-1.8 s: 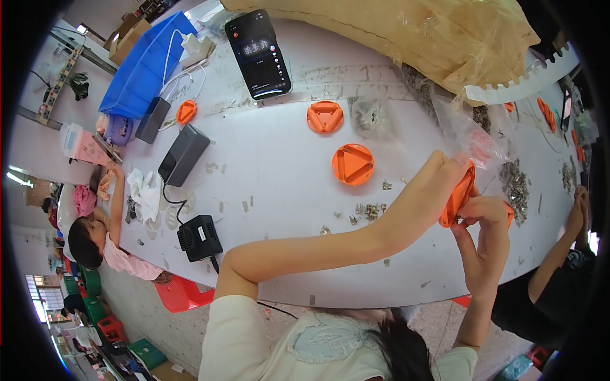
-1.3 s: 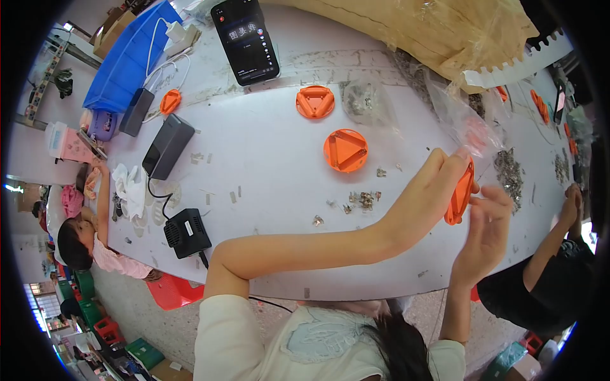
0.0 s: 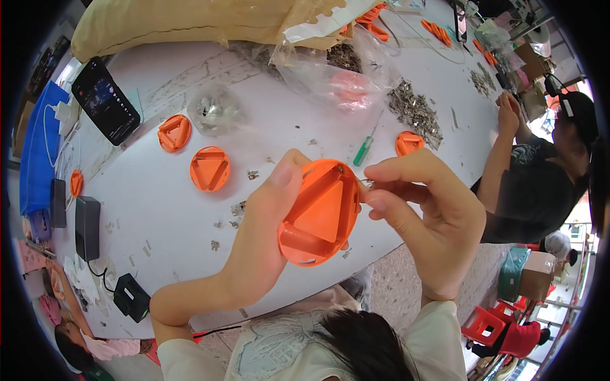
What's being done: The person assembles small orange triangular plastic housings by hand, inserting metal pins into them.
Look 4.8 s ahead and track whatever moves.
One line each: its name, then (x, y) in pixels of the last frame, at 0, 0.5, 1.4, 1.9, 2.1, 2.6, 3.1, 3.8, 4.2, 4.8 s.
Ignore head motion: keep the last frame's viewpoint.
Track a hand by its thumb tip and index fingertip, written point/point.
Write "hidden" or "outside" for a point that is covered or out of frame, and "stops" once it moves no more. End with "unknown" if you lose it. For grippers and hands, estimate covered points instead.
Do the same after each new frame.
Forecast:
orange round plastic housing with triangular recess: (319, 212) (318, 214) (293, 150) (301, 168) (307, 176) (314, 186) (322, 189) (319, 205) (316, 203) (324, 213)
small metal spring contact: (367, 183) (348, 180) hidden hidden hidden hidden hidden hidden (382, 180) (371, 185)
left hand: (282, 156)/(329, 191) (279, 158)/(327, 189) (298, 130)/(308, 128) (248, 108)/(335, 136) (251, 118)/(341, 144) (281, 138)/(345, 167) (289, 138)/(352, 167) (281, 140)/(354, 177) (283, 141)/(353, 176) (286, 160)/(325, 171)
right hand: (377, 198)/(379, 174) (367, 195)/(365, 177) (346, 160)/(313, 158) (383, 156)/(361, 159) (374, 159)/(354, 163) (346, 172)/(333, 164) (366, 159)/(362, 156) (399, 164)/(386, 160) (393, 175)/(384, 164) (372, 206)/(380, 177)

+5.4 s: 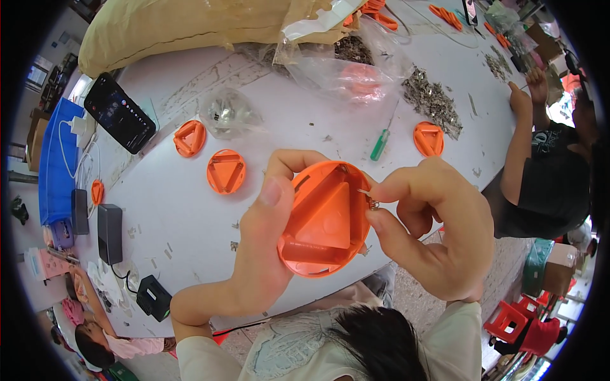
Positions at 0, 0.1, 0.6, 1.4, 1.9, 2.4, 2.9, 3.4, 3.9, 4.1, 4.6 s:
orange round plastic housing with triangular recess: (325, 219) (327, 225) (328, 234) (321, 231) (320, 232) (324, 228) (318, 228) (320, 222) (322, 230) (329, 231) (318, 219)
small metal spring contact: (372, 201) (378, 198) (363, 193) (352, 186) (356, 185) (353, 181) (356, 180) (360, 175) (362, 179) (368, 177) (354, 178)
left hand: (272, 163)/(328, 168) (267, 162)/(328, 169) (268, 184)/(337, 187) (262, 178)/(324, 183) (262, 189)/(328, 186) (259, 175)/(323, 163) (265, 187)/(318, 168) (280, 179)/(341, 165) (292, 199)/(350, 186) (298, 210)/(354, 180) (259, 166)/(361, 163)
right hand: (381, 207)/(385, 188) (383, 205)/(387, 185) (376, 203)/(375, 186) (367, 192)/(364, 175) (370, 196)/(370, 185) (366, 201)/(367, 184) (374, 196)/(373, 185) (377, 192)/(376, 178) (371, 200)/(382, 179) (379, 196)/(385, 175) (407, 178)/(393, 128)

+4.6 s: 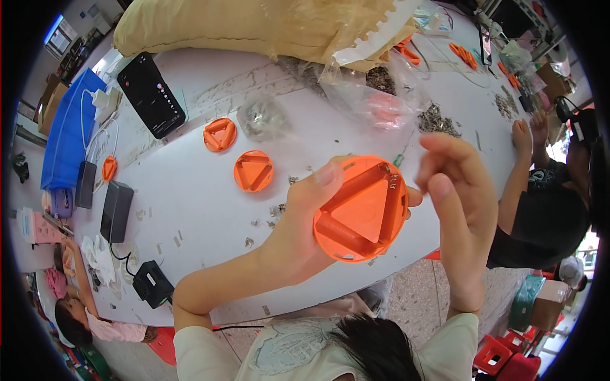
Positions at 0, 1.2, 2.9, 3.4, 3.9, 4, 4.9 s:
orange round plastic housing with triangular recess: (360, 209) (373, 218) (377, 217) (373, 219) (368, 215) stops
small metal spring contact: (392, 179) hidden hidden (401, 190) (397, 186) (396, 184) (393, 182)
left hand: (327, 158)/(392, 171) (365, 191)/(374, 185) (370, 182)/(380, 183) (365, 179)/(381, 190) (365, 172)/(373, 179) (360, 171)/(377, 181) (350, 183)/(369, 181)
right hand: (427, 186)/(419, 147) (408, 188)/(400, 139) (401, 182)/(408, 150) (429, 198)/(420, 183) (422, 209)/(414, 189) (426, 211)/(419, 190) (398, 202)/(401, 178)

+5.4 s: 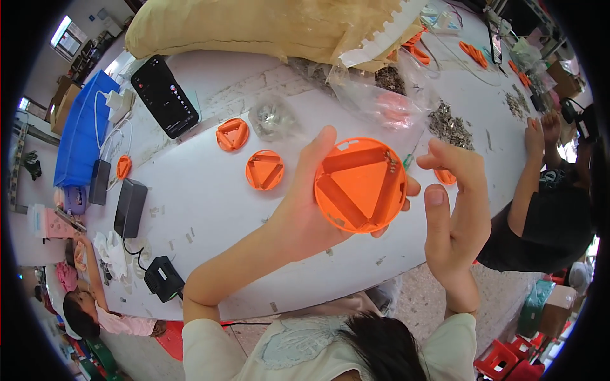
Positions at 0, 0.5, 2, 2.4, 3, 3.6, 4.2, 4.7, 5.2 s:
orange round plastic housing with triangular recess: (360, 185) (370, 197) (350, 163) (349, 168) (344, 206) (353, 201) (352, 191) (333, 168) (204, 104)
small metal spring contact: (392, 164) (403, 201) (363, 170) (365, 181) (371, 240) (374, 237) (372, 221) (360, 195) (241, 96)
left hand: (307, 120)/(394, 156) (330, 126)/(406, 181) (295, 191)/(369, 112) (300, 201)/(365, 128) (329, 259)/(374, 154) (326, 242)/(378, 147) (326, 228)/(379, 149) (276, 178)/(357, 123) (168, 174)/(213, 66)
right hand: (429, 182)/(428, 159) (405, 179)/(407, 185) (403, 202)/(403, 188) (407, 199)/(421, 161) (383, 257)/(390, 237) (364, 255)/(391, 226) (385, 241)/(396, 219) (410, 214)/(408, 200) (320, 179)/(313, 170)

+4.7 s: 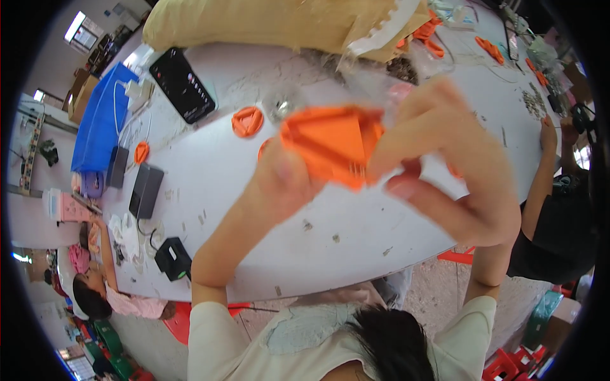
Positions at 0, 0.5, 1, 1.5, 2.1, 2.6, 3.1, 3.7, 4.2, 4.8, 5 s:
orange round plastic housing with triangular recess: (332, 145) (215, 85) (268, 107) (298, 118) (331, 145) (362, 196) (366, 211) (370, 206) (370, 201) (283, 119) (286, 131)
small metal spring contact: (357, 171) (248, 78) (311, 120) (336, 135) (363, 168) (392, 223) (395, 237) (397, 230) (397, 223) (426, 264) (432, 274)
small metal spring contact: hidden (316, 164) (321, 164) (370, 145) (397, 152) (415, 164) (404, 164) (422, 163) hidden hidden hidden
left hand: (268, 142)/(362, 106) (177, 140)/(226, 53) (256, 159)/(287, 56) (306, 166)/(309, 70) (338, 203)/(339, 95) (355, 261)/(384, 139) (353, 280)/(390, 157) (358, 280)/(388, 152) (363, 263)/(384, 148) (278, 169)/(279, 68) (284, 175)/(286, 78)
right hand: (406, 192)/(400, 174) (332, 166)/(325, 156) (328, 163)/(324, 158) (370, 150)/(360, 131) (406, 157)/(393, 146) (425, 169)/(418, 153) (420, 173)/(408, 153) (439, 165)/(412, 131) (421, 170)/(410, 161) (459, 274)/(458, 268) (421, 297)/(421, 293)

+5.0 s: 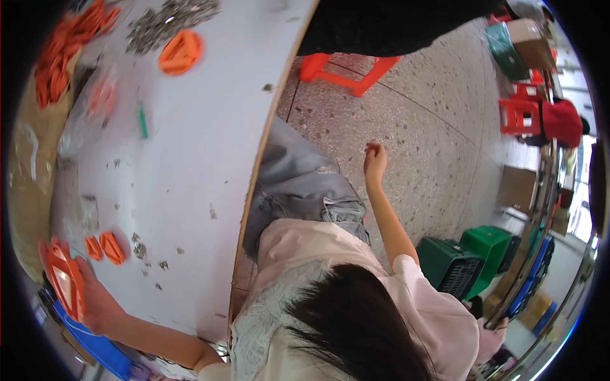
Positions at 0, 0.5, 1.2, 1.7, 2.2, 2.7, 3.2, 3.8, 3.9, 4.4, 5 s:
orange round plastic housing with triangular recess: (65, 279) (215, 214) (392, 84) (387, 80) (434, 114) (239, 372) (155, 337) (133, 312) (133, 312) (135, 304) (138, 301)
small metal spring contact: (176, 249) (252, 222) (395, 95) (391, 90) (376, 145) (269, 377) (153, 338) (129, 301) (131, 301) (132, 290) (131, 291)
small metal spring contact: hidden hidden hidden hidden hidden hidden hidden (94, 260) (101, 262) (114, 263) (107, 271)
left hand: (76, 311)/(45, 251) (287, 272)/(155, 124) (394, 102)/(391, 71) (389, 95)/(387, 70) (434, 147)/(435, 93) (291, 368)/(194, 372) (184, 348)/(131, 326) (162, 319)/(113, 305) (165, 318)/(112, 304) (168, 306)/(113, 300) (168, 306)/(115, 295)
right hand: (372, 148)/(368, 146) (377, 169)/(375, 170) (349, 106)/(352, 107) (351, 106)/(353, 107) (379, 128)/(376, 128) (293, 172)/(282, 163) (108, 249)/(105, 244) (95, 260)/(90, 257) (98, 260)/(97, 259) (116, 263)/(106, 260) (109, 266)/(101, 272)

